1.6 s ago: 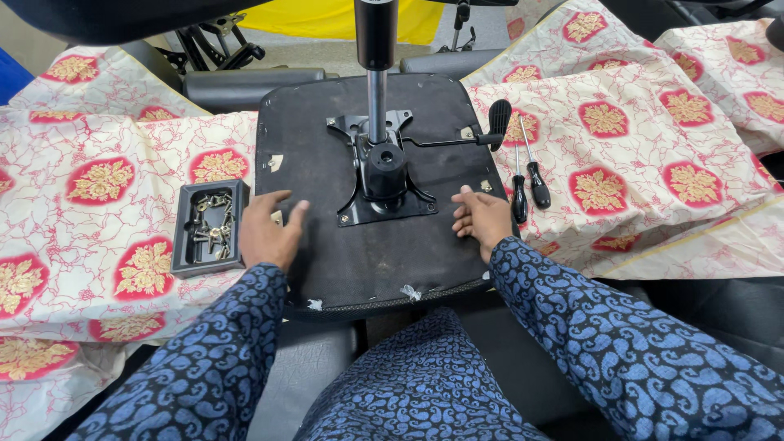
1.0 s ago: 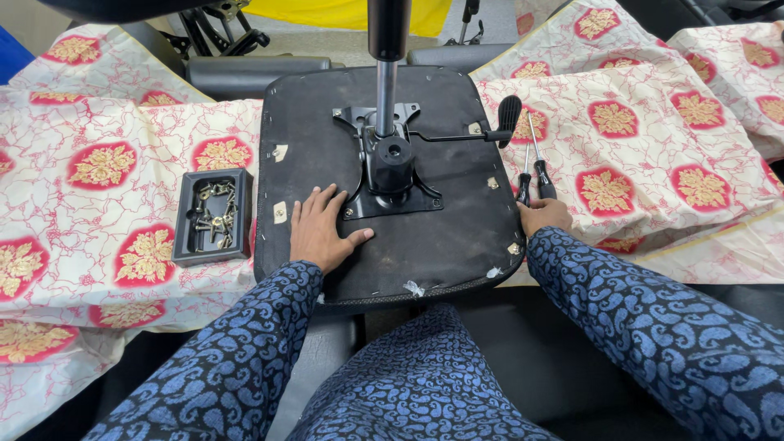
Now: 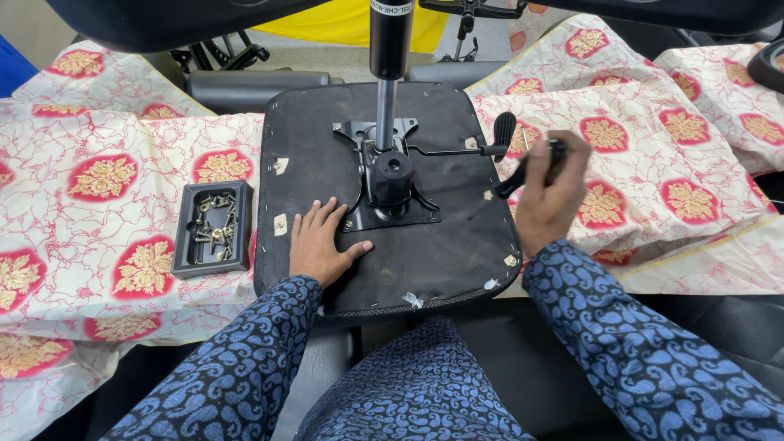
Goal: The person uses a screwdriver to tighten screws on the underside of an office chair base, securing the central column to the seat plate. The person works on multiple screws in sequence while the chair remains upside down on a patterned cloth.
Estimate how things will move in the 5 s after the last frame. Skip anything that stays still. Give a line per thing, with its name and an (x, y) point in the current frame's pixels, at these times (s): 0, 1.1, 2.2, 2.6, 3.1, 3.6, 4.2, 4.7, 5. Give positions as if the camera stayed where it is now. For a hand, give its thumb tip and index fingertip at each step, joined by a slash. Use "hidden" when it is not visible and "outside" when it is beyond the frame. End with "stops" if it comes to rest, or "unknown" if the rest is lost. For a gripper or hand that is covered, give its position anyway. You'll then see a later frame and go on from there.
black-handled screwdriver with green cap: (519, 175) (362, 179) (354, 173) (347, 174) (352, 170) (351, 171) (351, 171) (348, 171) (344, 165)
right hand: (544, 141)/(553, 135) (357, 172)/(361, 133) (345, 150)/(342, 118) (345, 154)/(336, 132) (364, 127)/(350, 117) (353, 126)/(348, 121) (340, 135)/(345, 128) (346, 144)/(342, 132) (342, 142)/(338, 125)

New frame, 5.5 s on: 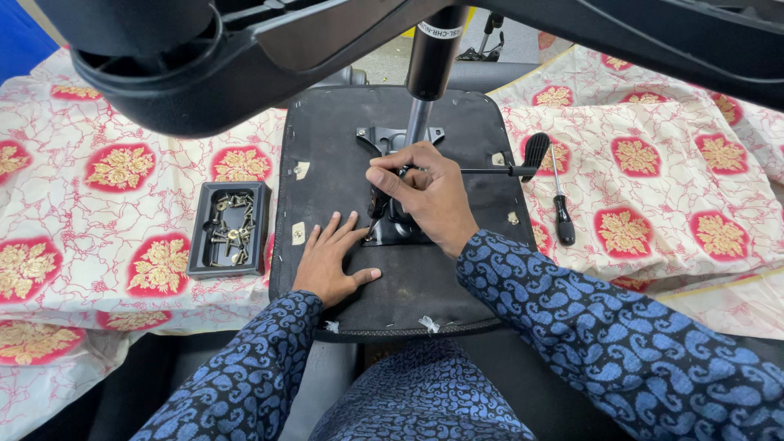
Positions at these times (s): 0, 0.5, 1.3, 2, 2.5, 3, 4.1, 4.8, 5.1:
right hand: (373, 176)/(374, 166) (370, 181)/(358, 171) (384, 165)/(380, 148) (377, 160)/(378, 146) (388, 164)/(382, 149) (389, 172)/(374, 155) (375, 168)/(373, 151) (382, 169)/(375, 146) (393, 163)/(385, 147)

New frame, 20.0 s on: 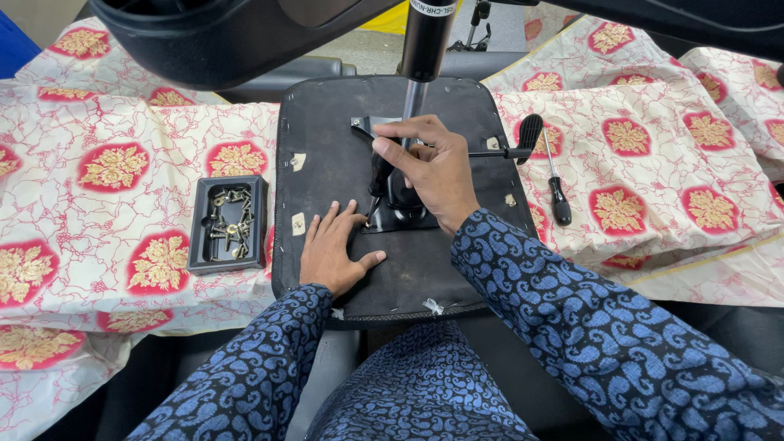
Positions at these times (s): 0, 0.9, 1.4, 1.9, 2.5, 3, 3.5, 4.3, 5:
right hand: (378, 144)/(376, 130) (396, 145)/(378, 133) (393, 141)/(376, 126) (391, 146)/(374, 128) (390, 145)/(373, 128) (385, 144)/(379, 122) (395, 142)/(388, 134) (391, 150)/(386, 130) (391, 152)/(387, 134)

